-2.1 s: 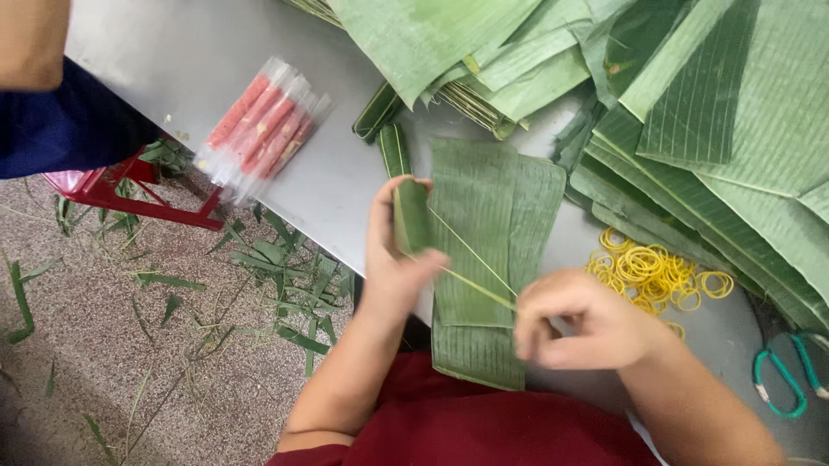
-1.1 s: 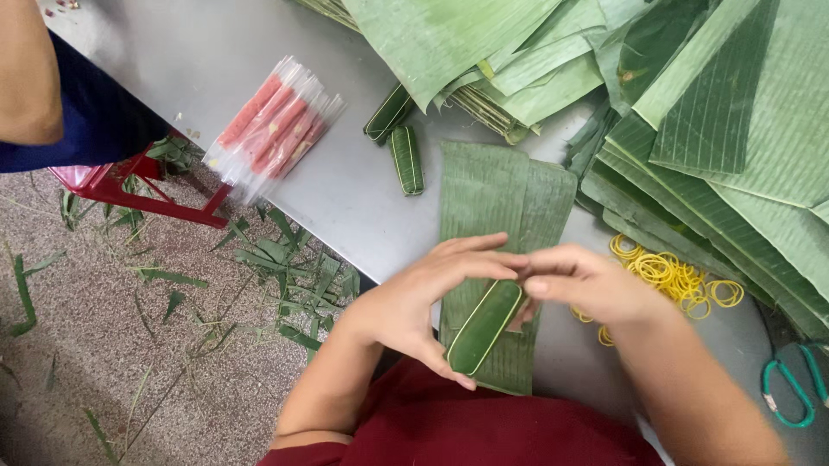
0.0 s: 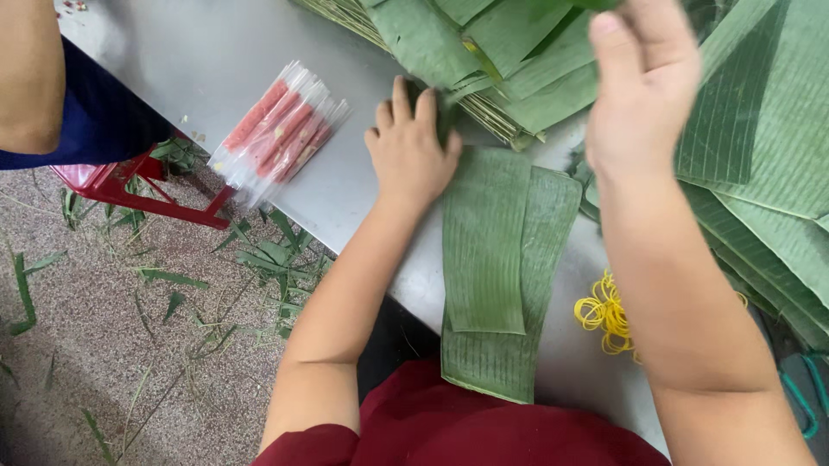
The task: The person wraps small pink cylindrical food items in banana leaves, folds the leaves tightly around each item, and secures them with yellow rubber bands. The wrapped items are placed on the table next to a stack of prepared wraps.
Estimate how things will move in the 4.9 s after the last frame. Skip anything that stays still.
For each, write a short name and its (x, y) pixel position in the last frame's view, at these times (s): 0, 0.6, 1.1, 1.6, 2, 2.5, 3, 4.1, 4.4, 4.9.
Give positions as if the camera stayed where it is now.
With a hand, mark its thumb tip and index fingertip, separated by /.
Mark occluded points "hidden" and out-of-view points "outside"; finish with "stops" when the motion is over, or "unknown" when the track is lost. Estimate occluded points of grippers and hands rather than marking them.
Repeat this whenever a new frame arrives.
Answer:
banana leaf parcel: (442, 116) hidden hidden hidden (372, 179) stops
banana leaf parcel: (413, 93) (324, 173) stops
large pale banana leaf: (551, 16) (460, 116) (434, 150) (460, 145) (565, 119) (559, 162) (535, 191) (522, 33) (511, 39) (511, 39)
light green banana leaf piece: hidden hidden hidden hidden hidden hidden hidden (342, 173) (490, 212) (490, 306)
left hand: (452, 136)/(427, 92) (505, 245)/(485, 185) (306, 221)/(346, 173) (397, 229)/(411, 207) (301, 206)/(300, 210) (376, 193)/(417, 170) (419, 232)/(442, 213) (385, 235)/(391, 213) (466, 268)/(484, 261) (493, 283)/(505, 266)
right hand: (605, 26)/outside (398, 309)/(384, 208) (514, 234)/(473, 271) (561, 205)/(541, 190) (617, 206)/(600, 195) (524, 259)/(527, 221) (627, 220)/(611, 207) (546, 57)/(520, 73) (493, 186)/(481, 160) (492, 288)/(503, 257)

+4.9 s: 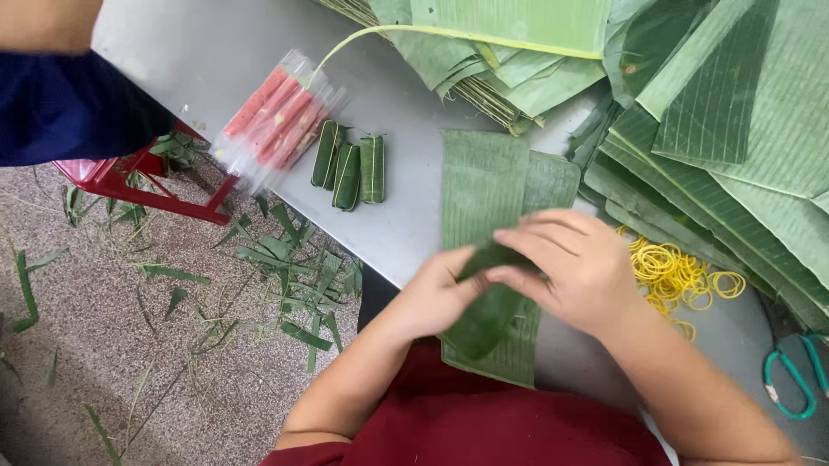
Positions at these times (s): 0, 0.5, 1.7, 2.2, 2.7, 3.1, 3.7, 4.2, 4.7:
light green banana leaf piece: (492, 298) (492, 227) (483, 235) (482, 234) (486, 241) (489, 238) (484, 234) (484, 210) (476, 231)
dark green banana leaf wrapper: (483, 214) (483, 214) (483, 214) (483, 214) (483, 214) (483, 214) (483, 214) (483, 214) (493, 233)
pink food stick in plastic: hidden hidden (288, 128) (304, 128) (475, 257) (488, 264) hidden hidden hidden
left hand: (495, 276)/(507, 258) (425, 237)/(414, 205) (303, 135)/(289, 132) (318, 151)/(307, 132) (432, 243)/(450, 260) (483, 299)/(475, 262) (472, 283)/(466, 262) (477, 244)/(474, 225) (484, 333)/(488, 301)
right hand: (494, 279)/(505, 248) (524, 270)/(510, 245) (472, 308)/(462, 275) (469, 307)/(464, 263) (511, 260)/(520, 279) (502, 285)/(500, 269) (501, 283)/(496, 261) (498, 244)/(493, 217) (499, 252)/(488, 224)

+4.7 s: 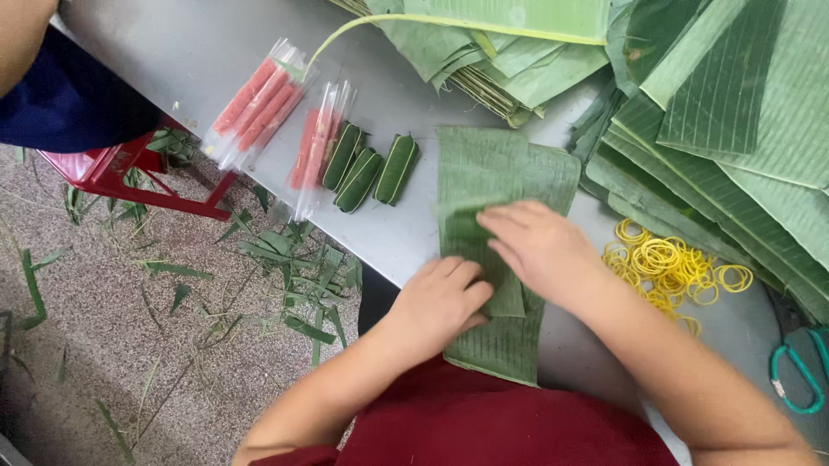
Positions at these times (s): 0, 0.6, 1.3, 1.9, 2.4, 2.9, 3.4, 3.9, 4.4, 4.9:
light green banana leaf piece: (471, 223) (494, 251) hidden hidden hidden hidden hidden hidden hidden hidden
dark green banana leaf wrapper: (482, 227) (498, 214) (495, 211) (489, 182) (476, 192) (477, 242) (496, 277) (485, 308) (484, 315) (505, 301)
left hand: (480, 326)/(484, 294) (483, 262)/(483, 243) (481, 261)/(476, 239) (480, 203)/(480, 171) (488, 208)/(477, 159) (497, 251)/(497, 217) (493, 328)/(496, 211) (491, 310)/(522, 255) (474, 283)/(523, 278) (493, 332)/(510, 249)
right hand: (495, 244)/(483, 216) (495, 285)/(496, 264) (498, 262)/(497, 231) (506, 205)/(503, 176) (511, 210)/(505, 168) (508, 276)/(505, 225) (509, 311)/(504, 246) (489, 317)/(476, 282) (480, 299)/(478, 269) (516, 260)/(499, 249)

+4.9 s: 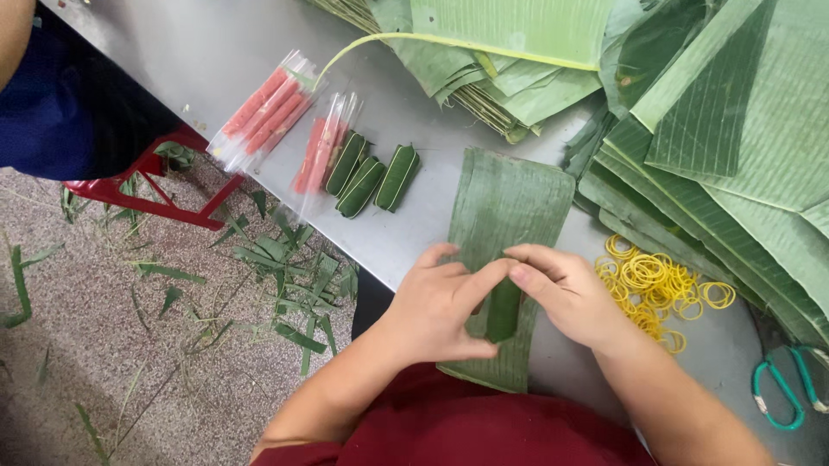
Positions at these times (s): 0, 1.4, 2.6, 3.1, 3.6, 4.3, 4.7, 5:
large pale banana leaf: (509, 26) (509, 26) (509, 26) (509, 26) (509, 26) (506, 21) (424, 100) (473, 192)
dark green banana leaf wrapper: (504, 306) (507, 302) (468, 258) (466, 281) (488, 277) (362, 162) (352, 160) (342, 158)
yellow rubber band: hidden hidden (467, 261) (505, 249) (507, 294) (364, 161) stops
left hand: (488, 341)/(507, 259) (511, 353)/(503, 252) (468, 299)/(481, 222) (504, 301)/(447, 277) (508, 344)/(486, 226) (389, 216)/(366, 161) (375, 177)/(364, 146) (382, 230)/(376, 185)
right hand: (513, 270)/(496, 260) (609, 259)/(611, 255) (486, 312)/(494, 309) (504, 259)/(500, 205) (519, 306)/(490, 261) (522, 64)/(515, 38) (457, 227)/(444, 207) (586, 169)/(565, 132)

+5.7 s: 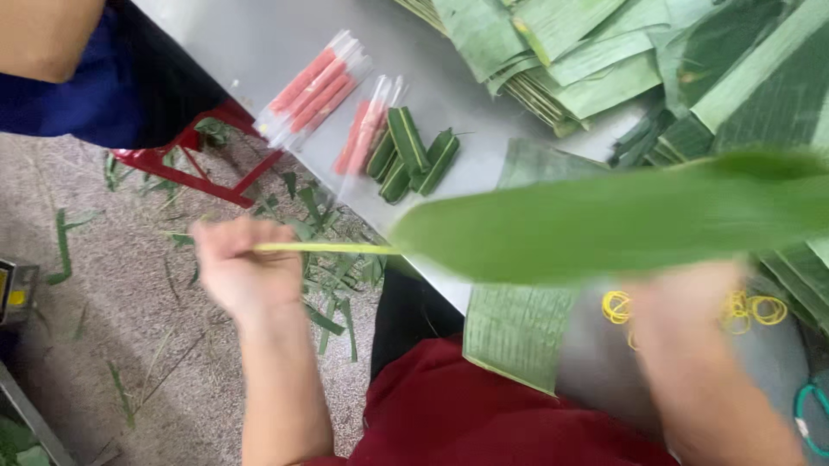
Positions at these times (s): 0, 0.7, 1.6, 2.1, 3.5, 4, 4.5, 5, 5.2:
large pale banana leaf: (609, 227) (594, 234) (487, 153) (577, 144) (617, 57) stops
light green banana leaf piece: hidden hidden hidden (223, 150) (255, 160) (515, 297) (527, 309) (520, 307) (521, 307)
left hand: (193, 234)/(224, 263) (467, 258)/(471, 227) (463, 207)/(477, 185) (258, 209)/(295, 216) (302, 230)/(294, 196) (476, 220)/(518, 232) (527, 244)/(538, 237) (522, 254)/(538, 254) (521, 250)/(535, 247)
right hand: (608, 206)/(616, 180) (644, 222)/(648, 172) (579, 220)/(565, 225) (653, 159)/(640, 135) (474, 333)/(467, 294) (530, 330)/(499, 297) (593, 249)/(589, 242) (572, 258)/(575, 247) (582, 260)/(580, 250)

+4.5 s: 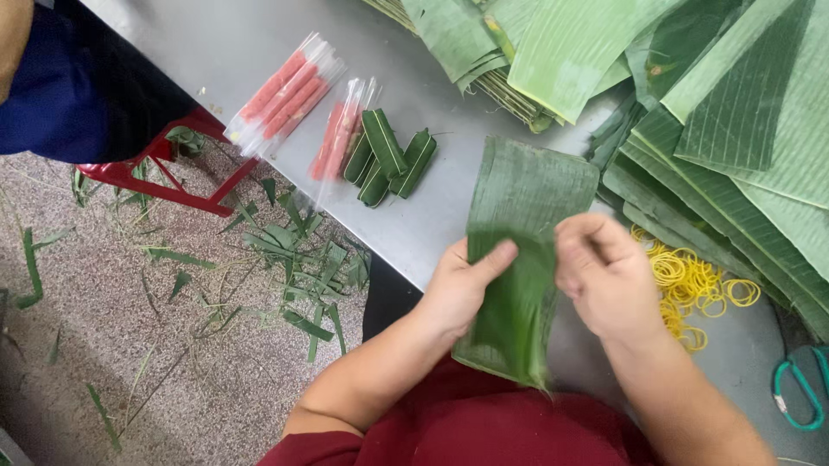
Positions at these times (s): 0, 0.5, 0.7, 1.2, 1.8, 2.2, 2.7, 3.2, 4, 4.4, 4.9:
light green banana leaf piece: (510, 304) (504, 303) (504, 302) (518, 299) (533, 247) (522, 262) (410, 328) (468, 289) (506, 248) stops
pink food stick in plastic: (326, 142) (326, 142) (326, 142) (326, 142) (326, 142) (329, 142) (289, 129) (383, 217) (515, 251) (519, 259) (499, 282)
left hand: (507, 239)/(517, 231) (502, 248)/(519, 248) (501, 245)/(515, 242) (513, 285)/(515, 253) (397, 227)/(399, 213) (327, 146)/(318, 145) (300, 146)/(276, 122) (387, 238)/(393, 217) (497, 272)/(504, 258) (504, 279)/(503, 272) (495, 286)/(503, 271)
right hand: (571, 240)/(567, 233) (552, 250)/(555, 239) (562, 251)/(560, 242) (506, 426)/(492, 382) (538, 293)/(509, 261) (508, 316)/(479, 292) (450, 355)/(418, 352) (523, 316)/(499, 298) (545, 290)/(526, 246) (535, 281)/(525, 260) (529, 299)/(509, 293)

